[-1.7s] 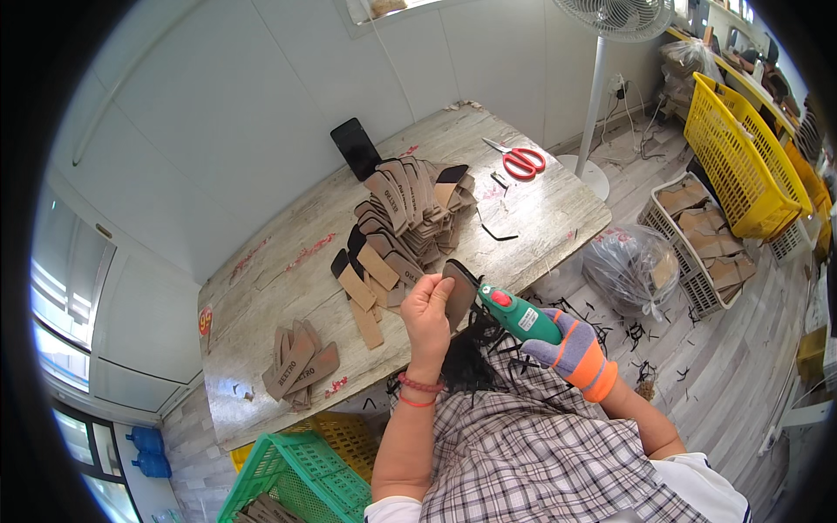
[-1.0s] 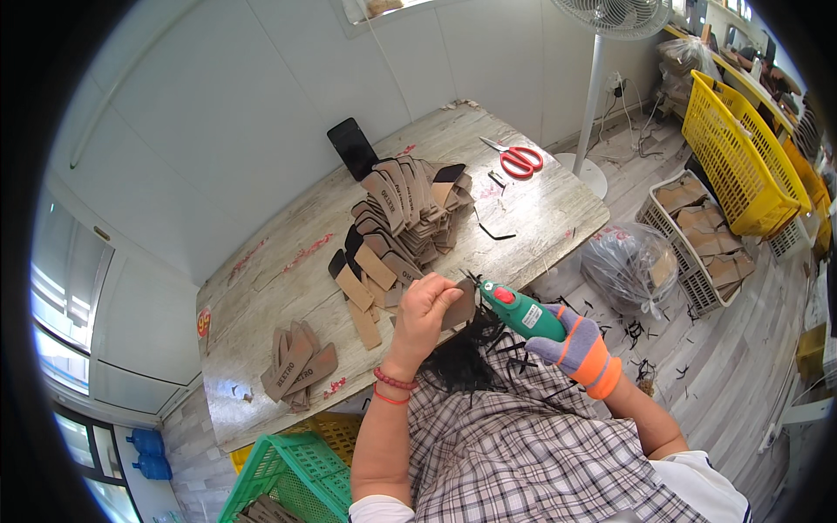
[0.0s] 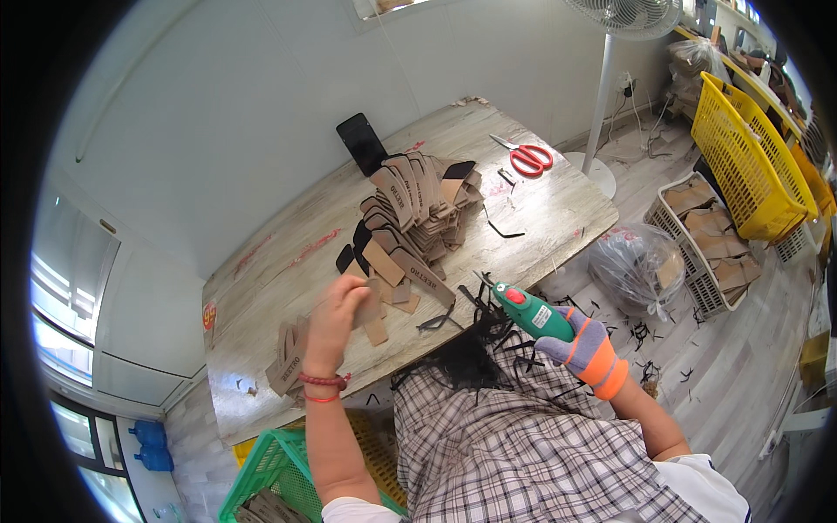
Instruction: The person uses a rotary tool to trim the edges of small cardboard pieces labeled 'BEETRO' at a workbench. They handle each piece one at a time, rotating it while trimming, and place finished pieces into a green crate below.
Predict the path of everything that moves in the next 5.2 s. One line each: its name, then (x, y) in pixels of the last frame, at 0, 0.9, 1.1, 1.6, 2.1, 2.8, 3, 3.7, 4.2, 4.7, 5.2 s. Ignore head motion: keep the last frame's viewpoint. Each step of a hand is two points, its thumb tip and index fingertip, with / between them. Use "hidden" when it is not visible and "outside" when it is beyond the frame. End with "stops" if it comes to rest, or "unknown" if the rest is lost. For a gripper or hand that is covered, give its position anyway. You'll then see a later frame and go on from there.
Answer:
green electric trimming tool: (534, 314) (513, 322) (502, 323) (511, 313) (522, 308) (524, 311) (523, 311) (529, 310) (525, 314) (531, 317) (520, 321)
brown BEETRO piece: (362, 306) (289, 367) (289, 367) (289, 367) (289, 367) (289, 367) (289, 367) (289, 367) (289, 367) hidden hidden
brown BEETRO piece: (352, 265) (327, 266) (338, 303) (443, 297) (469, 294) (453, 289) (457, 289) (456, 298) (450, 300) (284, 351) (284, 364)
brown BEETRO piece: (374, 328) (374, 328) (374, 328) (374, 328) (374, 328) (374, 328) (374, 328) (374, 328) (374, 328) (374, 328) (325, 287)
left hand: (365, 290)/(364, 298) (338, 277)/(332, 277) (332, 294)/(333, 288) (416, 277)/(417, 271) (445, 274)/(443, 275) (441, 276)/(441, 271) (442, 279)/(444, 272) (450, 285)/(453, 279) (449, 283)/(447, 280) (286, 337)/(279, 336) (356, 288)/(347, 291)
right hand: (535, 345)/(543, 315) (518, 355)/(528, 324) (506, 354)/(517, 323) (509, 345)/(522, 317) (521, 338)/(530, 310) (524, 345)/(534, 316) (523, 346)/(533, 315) (530, 344)/(539, 313) (527, 348)/(535, 315) (533, 347)/(542, 321) (524, 352)/(532, 323)

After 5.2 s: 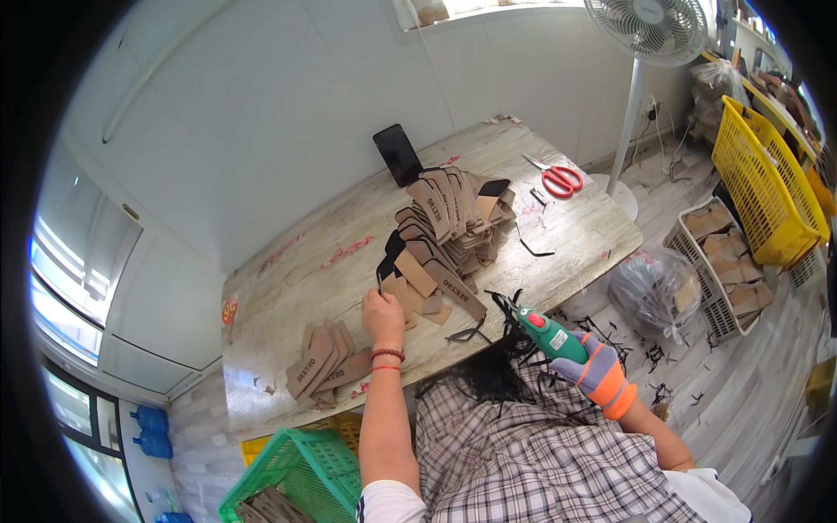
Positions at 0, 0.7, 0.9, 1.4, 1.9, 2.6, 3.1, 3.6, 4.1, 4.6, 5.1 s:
green electric trimming tool: (551, 336) (547, 329) (554, 326) (559, 325) (556, 329) (562, 329) (555, 333) (553, 334) (548, 341) (533, 336) (548, 330)
brown BEETRO piece: (385, 288) (499, 305) (514, 307) (514, 323) (510, 307) (504, 311) (500, 309) (318, 348) (317, 360) stops
brown BEETRO piece: hidden (407, 293) (407, 293) (407, 293) (407, 293) (407, 293) (407, 293) (407, 293) (400, 282) (443, 312) (508, 312)
left hand: (390, 293)/(380, 295) (469, 288)/(465, 289) (482, 292)/(479, 295) (491, 297)/(494, 293) (491, 298)/(495, 293) (492, 299)/(491, 296) (492, 296)/(488, 297) (322, 335)/(319, 335) (396, 276)/(383, 275) (419, 296)/(421, 291) (473, 293)/(474, 290)
right hand: (553, 365)/(561, 339) (546, 359)/(557, 334) (553, 357)/(562, 333) (558, 354)/(566, 328) (555, 360)/(566, 331) (561, 361)/(570, 332) (557, 363)/(562, 335) (556, 363)/(562, 337) (549, 370)/(559, 344) (533, 366)/(546, 337) (547, 361)/(559, 334)

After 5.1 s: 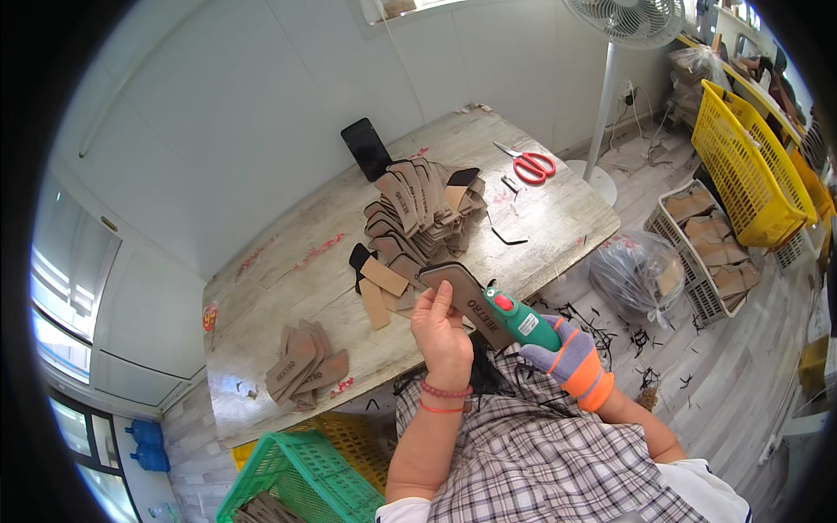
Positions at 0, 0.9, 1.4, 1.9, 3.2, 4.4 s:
brown BEETRO piece: (471, 305) (462, 301) (468, 312) (456, 308) (284, 363) (284, 363)
brown BEETRO piece: (379, 272) (379, 272) (379, 272) (379, 272) (360, 257) (476, 304)
left hand: (441, 286)/(442, 283) (450, 291)/(454, 285) (464, 300)/(464, 298) (459, 296)/(453, 293) (365, 263)/(355, 265) (454, 288)/(449, 288)

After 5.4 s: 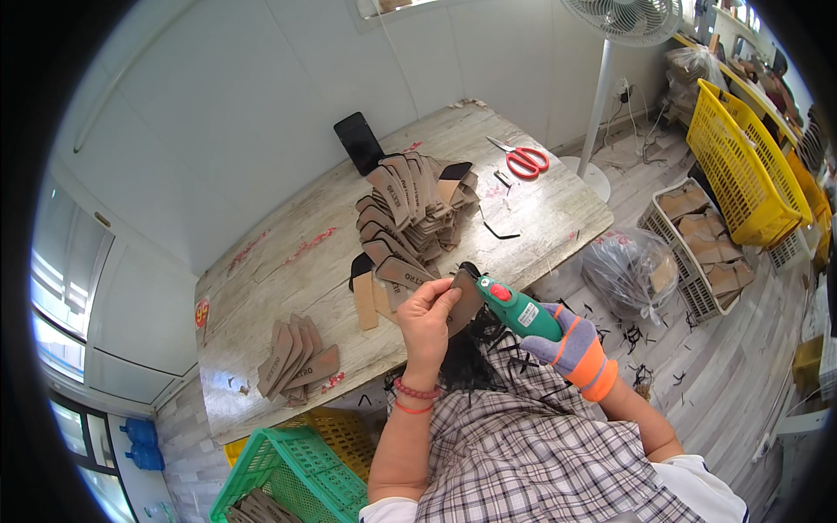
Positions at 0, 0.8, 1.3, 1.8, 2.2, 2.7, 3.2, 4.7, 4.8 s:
green electric trimming tool: (519, 310) (530, 309) (514, 326) (513, 329) (509, 338) (501, 330) (509, 326) (512, 309) (512, 310)
brown BEETRO piece: (464, 301) (357, 248) (402, 301) (402, 291) (406, 279) (413, 286) (280, 359) stops
brown BEETRO piece: (364, 295) (364, 295) (364, 295) (364, 295) (364, 295) (364, 295) (364, 295) (464, 301) (464, 302)
left hand: (454, 290)/(455, 281) (350, 282)/(349, 276) (436, 302)/(437, 295) (442, 305)/(445, 300) (440, 308)/(444, 308) (448, 317)/(451, 316) (349, 290)/(336, 290) (441, 286)/(440, 287) (444, 288)/(443, 288)
right hand: (521, 345)/(530, 312) (530, 338)/(537, 313) (514, 357)/(528, 323) (514, 361)/(525, 325) (513, 369)/(523, 330) (505, 363)/(514, 329) (511, 357)/(521, 329) (511, 341)/(521, 316) (512, 339)/(521, 313)

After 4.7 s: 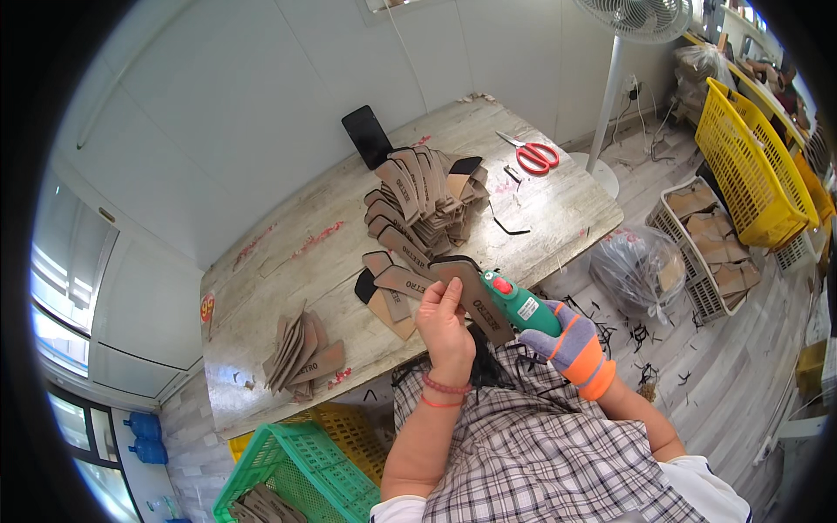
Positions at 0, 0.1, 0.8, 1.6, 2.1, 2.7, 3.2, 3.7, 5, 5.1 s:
green electric trimming tool: (522, 306) (522, 306) (520, 311) (523, 312) (521, 318) (521, 324) (512, 319) (515, 315) (524, 316) (524, 316)
brown BEETRO piece: (476, 298) (476, 299) (460, 291) (455, 300) (445, 298) (284, 350) stops
brown BEETRO piece: (404, 282) (404, 282) (404, 282) (404, 282) (404, 282) (404, 282) (409, 289) (450, 302) stops
left hand: (450, 282)/(449, 282) (453, 283)/(452, 284) (447, 283)/(451, 275) (448, 289)/(448, 285) (442, 285)/(437, 288) (310, 313)/(297, 308) (401, 279)/(385, 277) (421, 269)/(421, 269) (450, 276)/(453, 276) (452, 277)/(455, 278)

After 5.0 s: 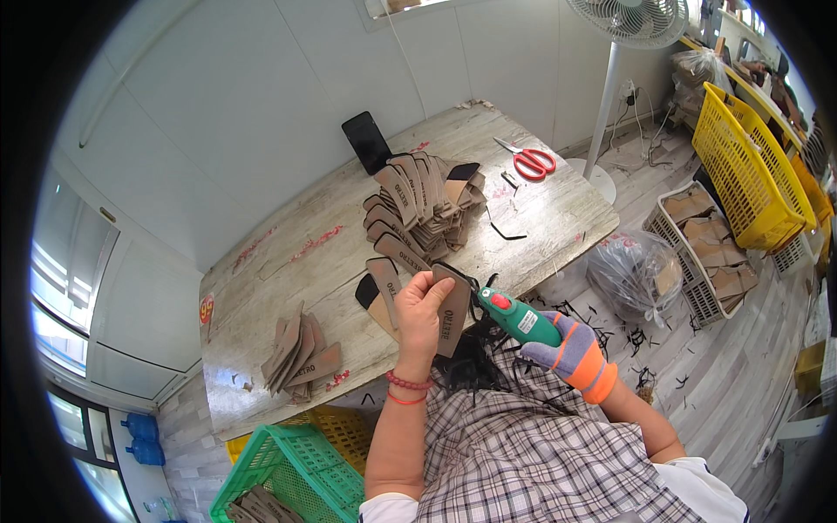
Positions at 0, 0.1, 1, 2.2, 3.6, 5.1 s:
brown BEETRO piece: (451, 309) (451, 309) (451, 316) (285, 350) stops
brown BEETRO piece: (386, 285) (386, 285) (386, 285) (386, 285) (474, 298) (454, 299)
left hand: (447, 280)/(451, 280) (449, 281)/(453, 281) (459, 307)/(453, 302) (358, 292)/(341, 289) (452, 283)/(452, 285) (449, 290)/(450, 284)

